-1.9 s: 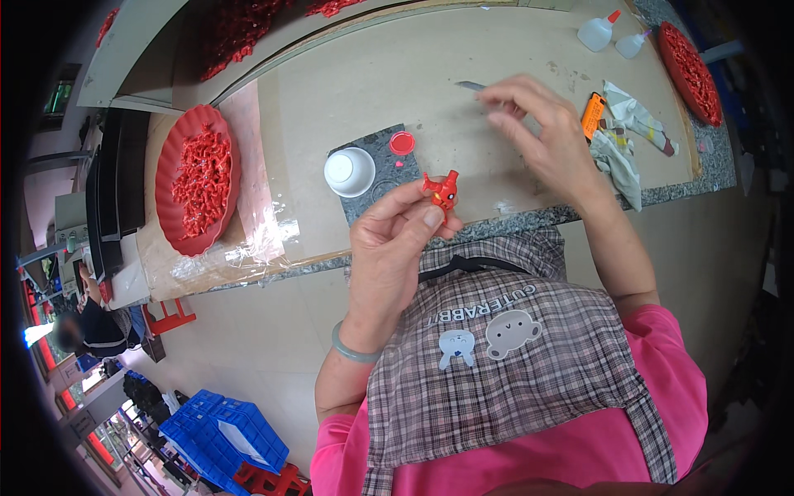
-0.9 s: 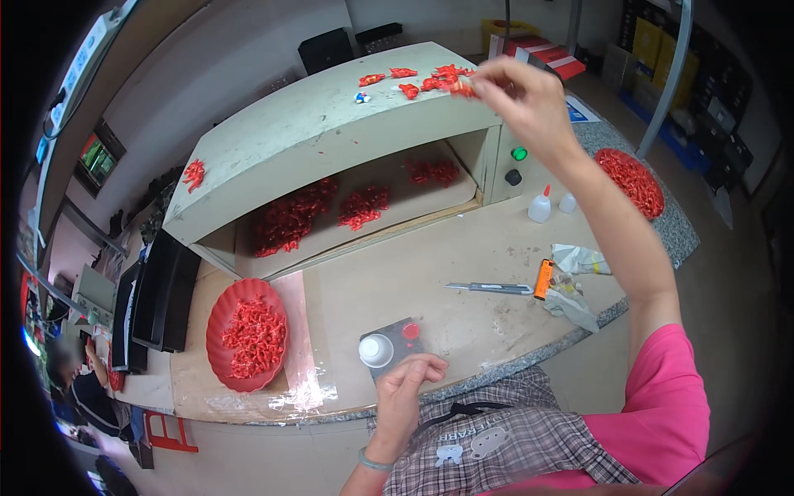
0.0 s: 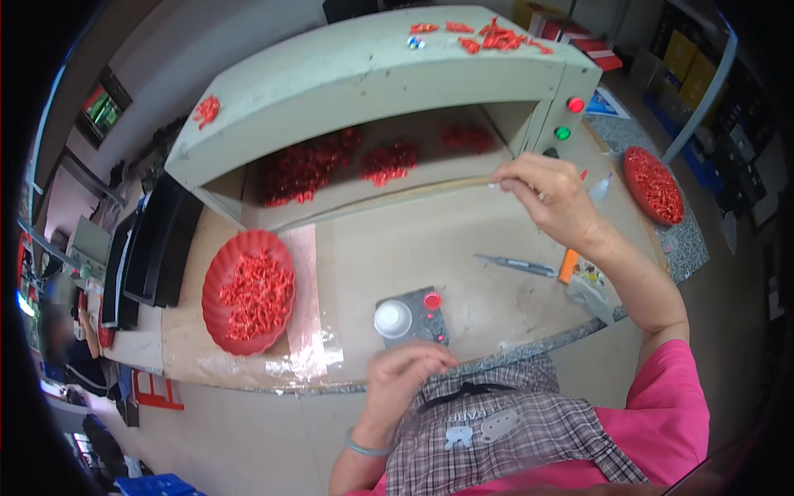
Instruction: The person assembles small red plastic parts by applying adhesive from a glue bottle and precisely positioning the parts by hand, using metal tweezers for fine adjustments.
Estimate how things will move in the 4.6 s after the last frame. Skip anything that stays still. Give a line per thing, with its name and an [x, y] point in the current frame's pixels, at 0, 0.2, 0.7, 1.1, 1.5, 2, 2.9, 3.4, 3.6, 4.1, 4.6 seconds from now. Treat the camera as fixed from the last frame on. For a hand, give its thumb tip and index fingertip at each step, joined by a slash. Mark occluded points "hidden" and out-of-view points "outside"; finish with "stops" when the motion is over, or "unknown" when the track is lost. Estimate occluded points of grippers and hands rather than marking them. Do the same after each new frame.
red plastic figurine body: hidden hidden hidden hidden hidden hidden [372, 205] [429, 315] [438, 339] [434, 354] [441, 361]
small red plastic limb: hidden hidden hidden hidden [421, 164] [431, 164] [435, 226] [438, 278] [443, 318] [444, 339] [445, 343]
left hand: [437, 361]/[443, 359] [362, 306]/[383, 312] [323, 197]/[314, 176] [313, 199]/[297, 185] [328, 188]/[318, 183] [319, 181]/[316, 178] [360, 210]/[368, 196] [416, 301]/[423, 282] [436, 331]/[436, 310] [436, 346]/[433, 338] [431, 344]/[437, 342]
right hand: [512, 178]/[505, 170] [477, 240]/[474, 237] [427, 163]/[422, 156] [418, 163]/[418, 158] [426, 164]/[423, 163] [440, 158]/[431, 159] [428, 147]/[423, 149] [446, 271]/[444, 268] [451, 309]/[448, 304] [456, 331]/[444, 325] [458, 343]/[445, 336]

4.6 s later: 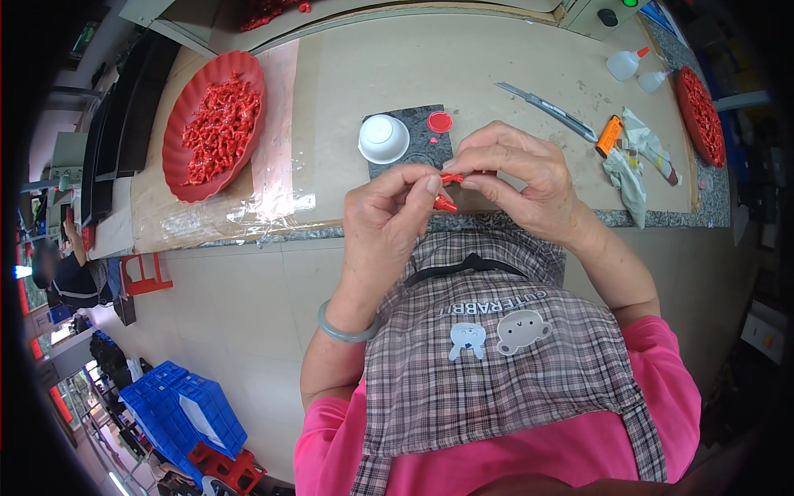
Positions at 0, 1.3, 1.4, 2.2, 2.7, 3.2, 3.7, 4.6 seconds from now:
red plastic figurine body: [442, 203] [440, 176] [443, 177] [424, 184] [424, 190] [425, 194] [424, 194] [426, 181]
small red plastic limb: [452, 179] [487, 152] [487, 152] [469, 134] [458, 122] [455, 121] [455, 122] [459, 116]
left hand: [432, 178]/[440, 176] [415, 170]/[440, 156] [419, 177]/[438, 162] [420, 195]/[424, 162] [422, 200]/[426, 173] [415, 198]/[427, 180] [417, 199]/[429, 181] [410, 188]/[419, 172]
right hand: [469, 182]/[454, 166] [502, 150]/[488, 150] [503, 150]/[487, 150] [480, 124]/[470, 127] [460, 112]/[461, 117] [455, 112]/[458, 116] [455, 114]/[458, 117] [465, 106]/[461, 112]

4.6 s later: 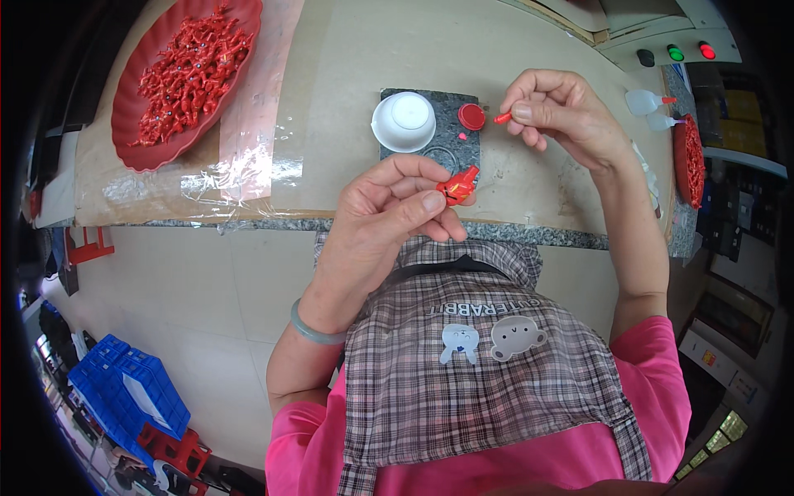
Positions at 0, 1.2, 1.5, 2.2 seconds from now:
red plastic figurine body: [459, 186] [484, 195] [489, 201] [492, 206]
small red plastic limb: [502, 118] [510, 201] [507, 206] [509, 211]
left hand: [439, 192]/[449, 173] [479, 209]/[484, 175] [484, 214]/[490, 181] [492, 218]/[500, 191]
right hand: [514, 110]/[503, 113] [527, 199]/[520, 195] [525, 210]/[521, 198] [517, 222]/[529, 210]

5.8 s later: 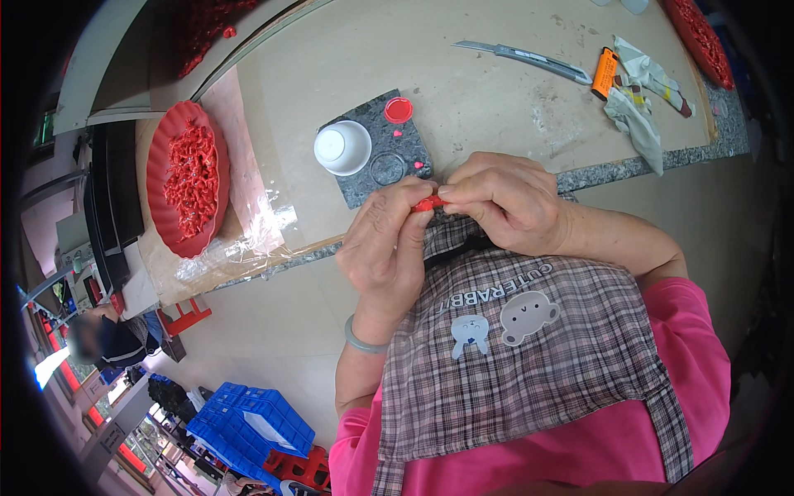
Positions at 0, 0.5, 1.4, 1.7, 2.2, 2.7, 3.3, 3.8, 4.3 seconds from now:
red plastic figurine body: [426, 203] [425, 202] [420, 188] [420, 190] [425, 201] [425, 195] [439, 206] stops
small red plastic limb: hidden hidden [437, 187] [436, 186] [441, 187] [427, 174] [450, 186] [449, 192] [452, 195]
left hand: [431, 204]/[423, 187] [429, 201]/[422, 186] [424, 200]/[412, 171] [427, 202]/[415, 169] [396, 195]/[431, 175] [430, 209]/[398, 162] [435, 215]/[425, 187] stops

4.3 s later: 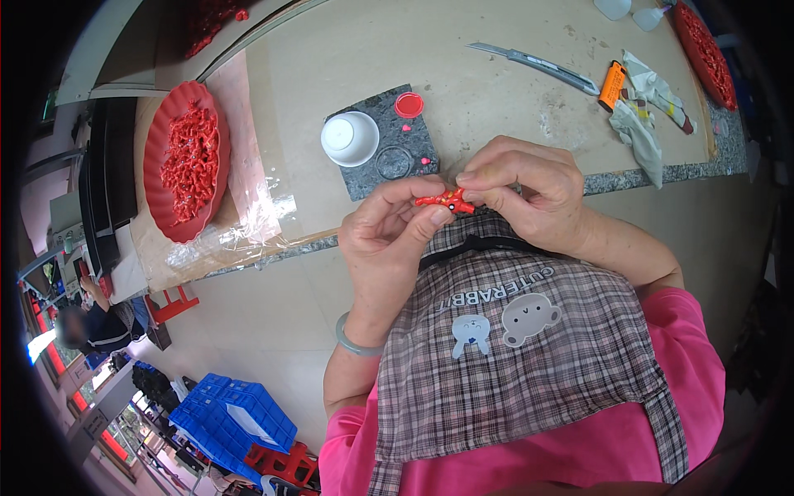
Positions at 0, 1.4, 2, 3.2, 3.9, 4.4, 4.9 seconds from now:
red plastic figurine body: [448, 200] [445, 197] [445, 196] [438, 204] [432, 205] [404, 195] [404, 186]
small red plastic limb: [459, 192] [456, 189] [456, 188] [453, 186] [441, 184] [398, 177] [382, 173]
left hand: [443, 209]/[434, 185] [439, 205]/[430, 180] [440, 204]/[431, 179] [412, 199]/[434, 178] [412, 202]/[419, 186] [397, 208]/[402, 165] [404, 198]/[414, 157]
right hand: [468, 191]/[469, 183] [469, 183]/[462, 180] [467, 184]/[463, 178] [467, 193]/[441, 168] [474, 137]/[457, 110] outside outside

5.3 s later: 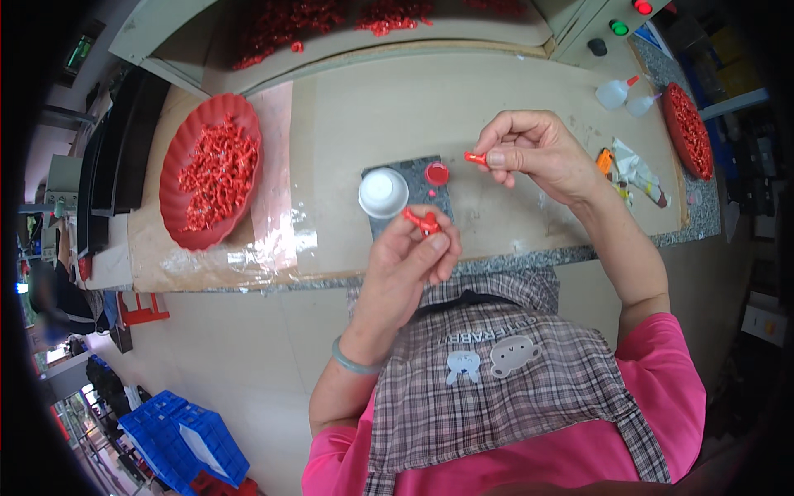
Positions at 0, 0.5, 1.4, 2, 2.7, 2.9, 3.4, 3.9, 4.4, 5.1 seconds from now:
small red plastic limb: [412, 216] [412, 226] [409, 226] [407, 227] [409, 220] [410, 210] [414, 214] [413, 219] [409, 216] [417, 233]
small red plastic limb: [476, 157] [462, 239] [461, 232] [461, 232] [461, 190] [458, 172] [448, 172] [448, 171] [467, 212] [458, 235]
left hand: [442, 235]/[446, 218] [450, 237]/[450, 228] [450, 238]/[453, 225] [449, 237]/[453, 224] [433, 231]/[444, 205] [430, 228]/[441, 202] [422, 233]/[439, 212] [425, 234]/[438, 211] [430, 234]/[437, 211] [444, 248]/[439, 220]
right hand: [488, 155]/[480, 150] [478, 237]/[474, 225] [471, 224]/[465, 225] [475, 230]/[467, 224] [483, 195]/[474, 189] [487, 181]/[474, 173] [483, 180]/[469, 173] [487, 186]/[462, 174] [484, 209]/[476, 204] [471, 237]/[468, 230]

